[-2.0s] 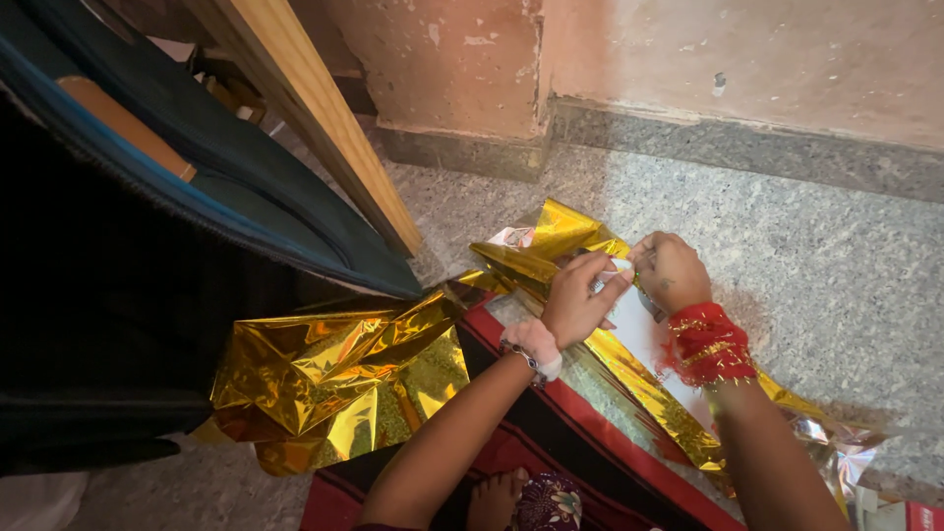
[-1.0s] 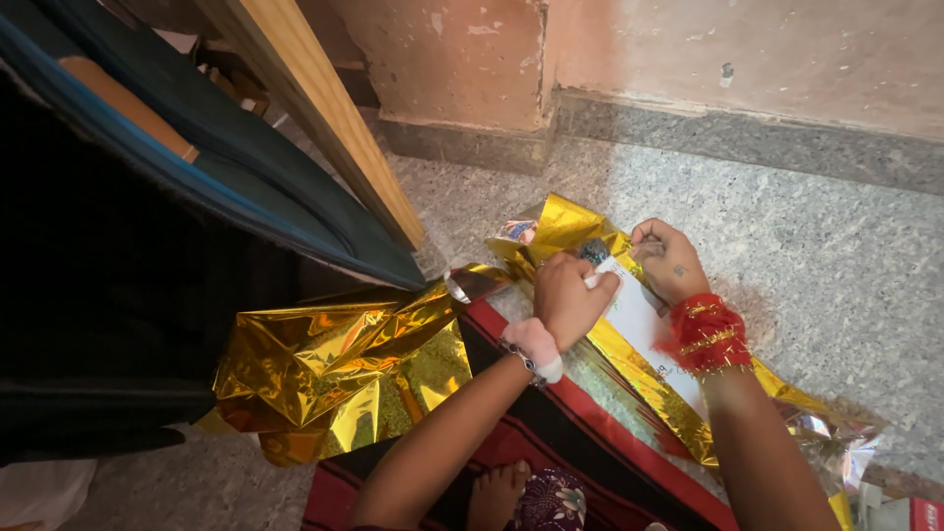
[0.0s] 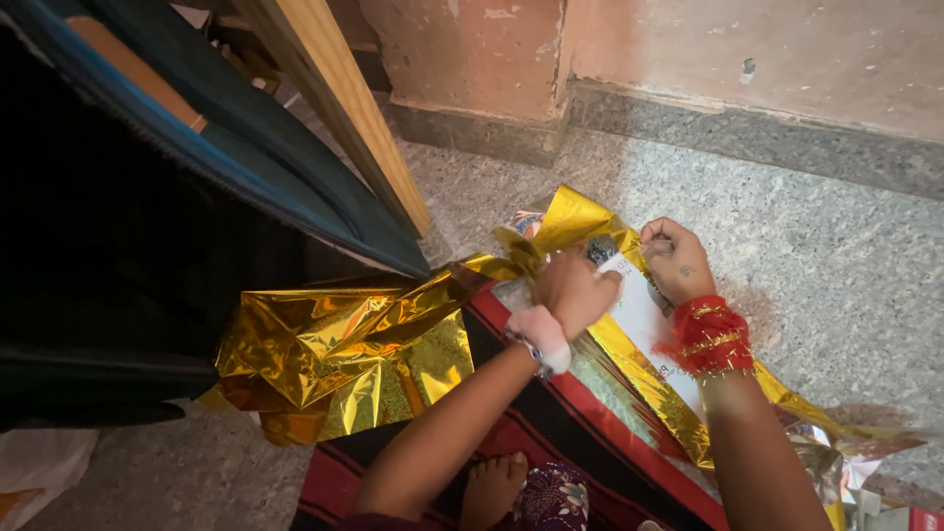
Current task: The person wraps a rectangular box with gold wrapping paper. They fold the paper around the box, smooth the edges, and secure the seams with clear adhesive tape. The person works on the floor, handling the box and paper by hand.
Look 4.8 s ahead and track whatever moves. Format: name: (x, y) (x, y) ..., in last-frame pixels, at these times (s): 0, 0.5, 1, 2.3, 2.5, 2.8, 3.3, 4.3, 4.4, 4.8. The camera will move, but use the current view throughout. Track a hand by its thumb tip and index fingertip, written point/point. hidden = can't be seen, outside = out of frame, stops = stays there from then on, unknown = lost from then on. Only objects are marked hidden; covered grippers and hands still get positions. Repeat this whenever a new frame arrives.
left hand: (617, 273)/(595, 278) (615, 273)/(599, 285) (604, 284)/(603, 259) (602, 295)/(622, 271) (598, 295)/(620, 271) (601, 300)/(621, 274) (602, 301)/(622, 275) (602, 304)/(614, 285) stops
right hand: (647, 252)/(643, 244) (650, 261)/(639, 245) (642, 252)/(639, 247) (642, 253)/(642, 247) (639, 249)/(636, 242) (643, 254)/(631, 240) (655, 258)/(643, 245) (632, 258)/(639, 252) stops

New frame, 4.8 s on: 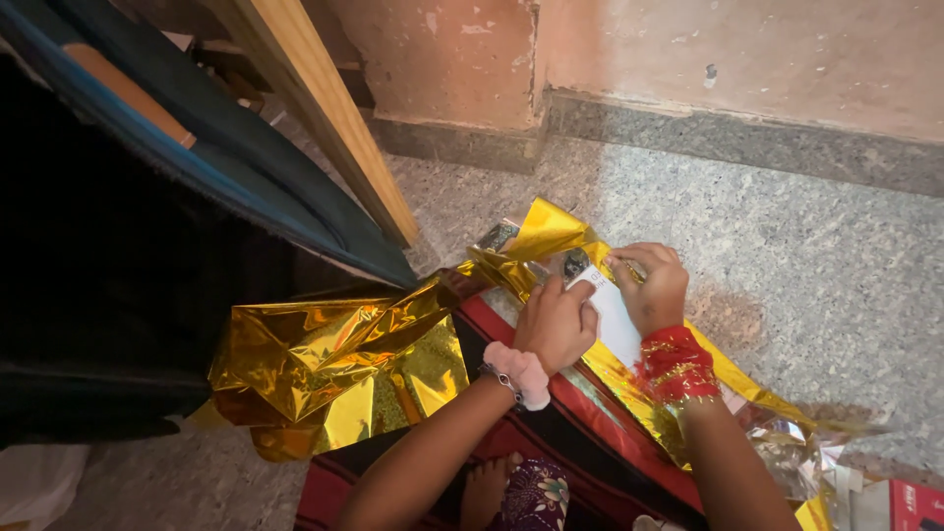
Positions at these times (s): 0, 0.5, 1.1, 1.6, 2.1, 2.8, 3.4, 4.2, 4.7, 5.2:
white rectangular box: (624, 336) (627, 334) (648, 310) (665, 319) stops
gold wrapping paper sheet: (617, 378) (621, 376) (634, 341) (654, 354) stops
left hand: (588, 307)/(593, 291) (588, 304)/(594, 290) (606, 277)/(598, 264) stops
right hand: (612, 260)/(615, 254) (630, 315)/(621, 290) (673, 351)/(681, 319) (703, 473)/(717, 456) (711, 469)/(701, 436) (703, 467)/(690, 436) (697, 457)/(685, 436) (694, 467)/(689, 438) stops

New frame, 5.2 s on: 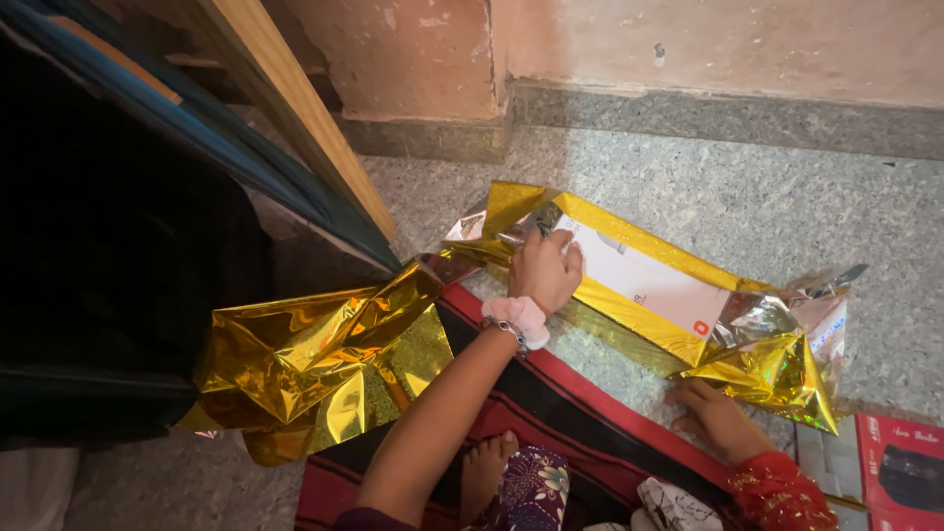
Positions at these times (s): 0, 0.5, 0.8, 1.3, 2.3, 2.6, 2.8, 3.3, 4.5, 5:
right hand: (678, 426)/(667, 398) (678, 425)/(666, 402) (681, 423)/(667, 398) (678, 423)/(668, 399) (675, 423)/(670, 398) (662, 415)/(658, 386) (639, 402)/(636, 379) (615, 397)/(600, 371) (629, 395)/(602, 383) (624, 400)/(632, 374)

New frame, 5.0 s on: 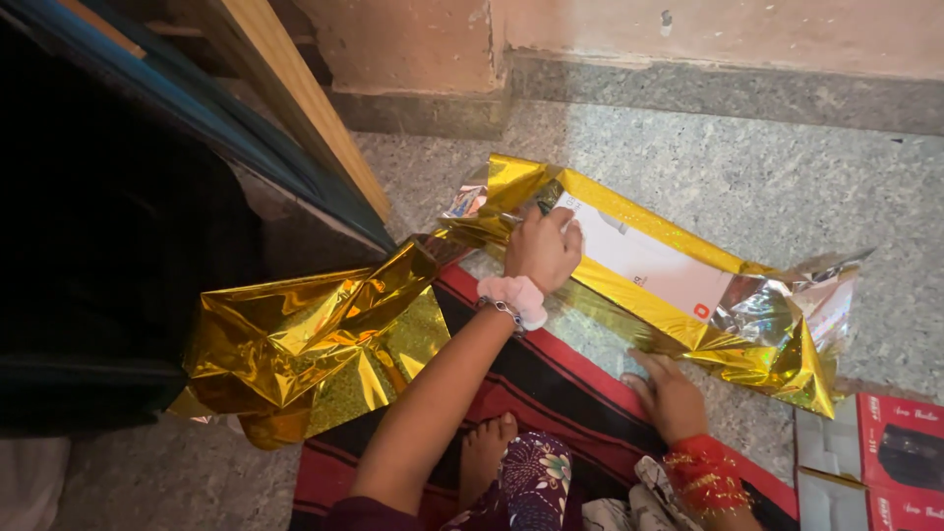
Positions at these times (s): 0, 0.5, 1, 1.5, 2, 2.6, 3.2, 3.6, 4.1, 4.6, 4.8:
white rectangular box: (639, 257) (645, 258) (649, 257) (636, 238) (643, 165) (655, 150) (648, 160) (645, 162) (635, 166) (663, 221) (669, 235)
gold wrapping paper sheet: (631, 295) (632, 297) (631, 295) (621, 293) (608, 271) (609, 269) (606, 270) (617, 273) (611, 273) (634, 290) (630, 288)
small metal blade: (621, 366) (624, 368) (627, 369) (638, 256) (571, 198) (570, 200) (571, 206) (589, 197) (577, 203) (631, 374) (635, 389)
left hand: (576, 225)/(570, 215) (576, 225)/(570, 217) (575, 226)/(569, 216) (575, 227)/(569, 218) (577, 226)/(571, 210) (579, 227)/(568, 211) (575, 227)/(565, 223) (577, 228)/(567, 225) (574, 226)/(562, 226) (564, 214)/(557, 218) (548, 207)/(547, 213)
right hand: (624, 383)/(632, 357) (620, 383)/(620, 351) (620, 383)/(627, 363) (658, 269)/(664, 260) (579, 204)/(584, 195) (580, 212)/(579, 200) (584, 216)/(584, 212) (597, 208)/(601, 198) (591, 210)/(593, 201) (630, 394)/(630, 385) (639, 403)/(644, 394)

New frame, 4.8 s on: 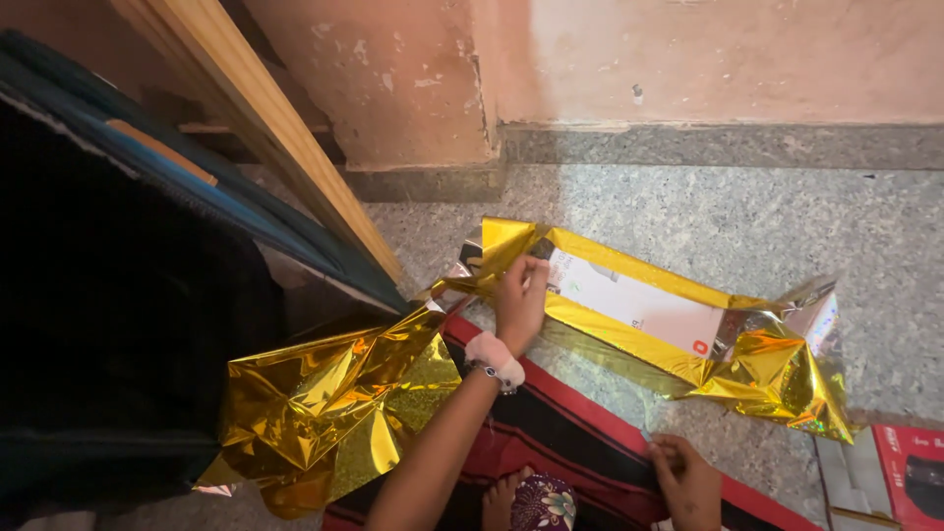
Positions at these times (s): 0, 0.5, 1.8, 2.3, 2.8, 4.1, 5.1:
white rectangular box: (631, 305) (608, 298) (608, 298) (608, 298) (624, 253) (630, 246) (605, 258)
gold wrapping paper sheet: (625, 338) (559, 311) (559, 311) (559, 311) (550, 302) (546, 310) (544, 307)
small roll of clear tape: (542, 293) (541, 313) (575, 359) (606, 355) (601, 322) hidden hidden
left hand: (545, 265)/(544, 270) (539, 286)/(539, 299) (601, 349)/(580, 352) (641, 356)/(613, 350) (631, 314)/(614, 330) (632, 321)/(612, 327) (631, 322)/(612, 328)
right hand: (653, 451)/(658, 441) (669, 409)/(688, 394) (623, 347)/(614, 341) (672, 325)/(668, 315) (662, 289)/(659, 286) (647, 296)/(652, 293) (646, 296)/(645, 291)

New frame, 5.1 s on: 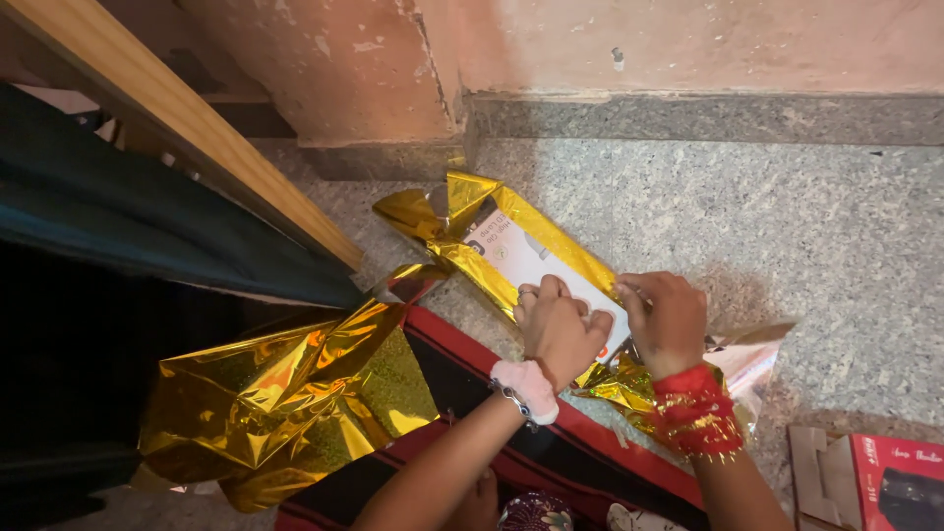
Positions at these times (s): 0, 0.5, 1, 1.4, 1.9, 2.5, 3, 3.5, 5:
white rectangular box: (540, 277) (543, 278) (549, 287) (548, 291) (540, 293) (532, 293) (532, 301) (535, 300) (542, 304)
gold wrapping paper sheet: (509, 302) (510, 304) (516, 311) (517, 315) (513, 322) (508, 324) (505, 328) (507, 330) (514, 335)
left hand: (605, 318)/(585, 323) (605, 320)/(586, 324) (609, 332)/(590, 335) (608, 337)/(589, 346) (610, 327)/(597, 339) (613, 319)/(601, 330) (631, 295)/(620, 300) (601, 323)/(595, 326) (601, 322)/(594, 320)
right hand: (622, 289)/(621, 283) (651, 313)/(635, 288) (639, 331)/(652, 305) (624, 349)/(654, 319) (625, 352)/(626, 325) (625, 357)/(613, 336) (625, 357)/(620, 347) (650, 365)/(651, 338) (666, 407)/(641, 367)

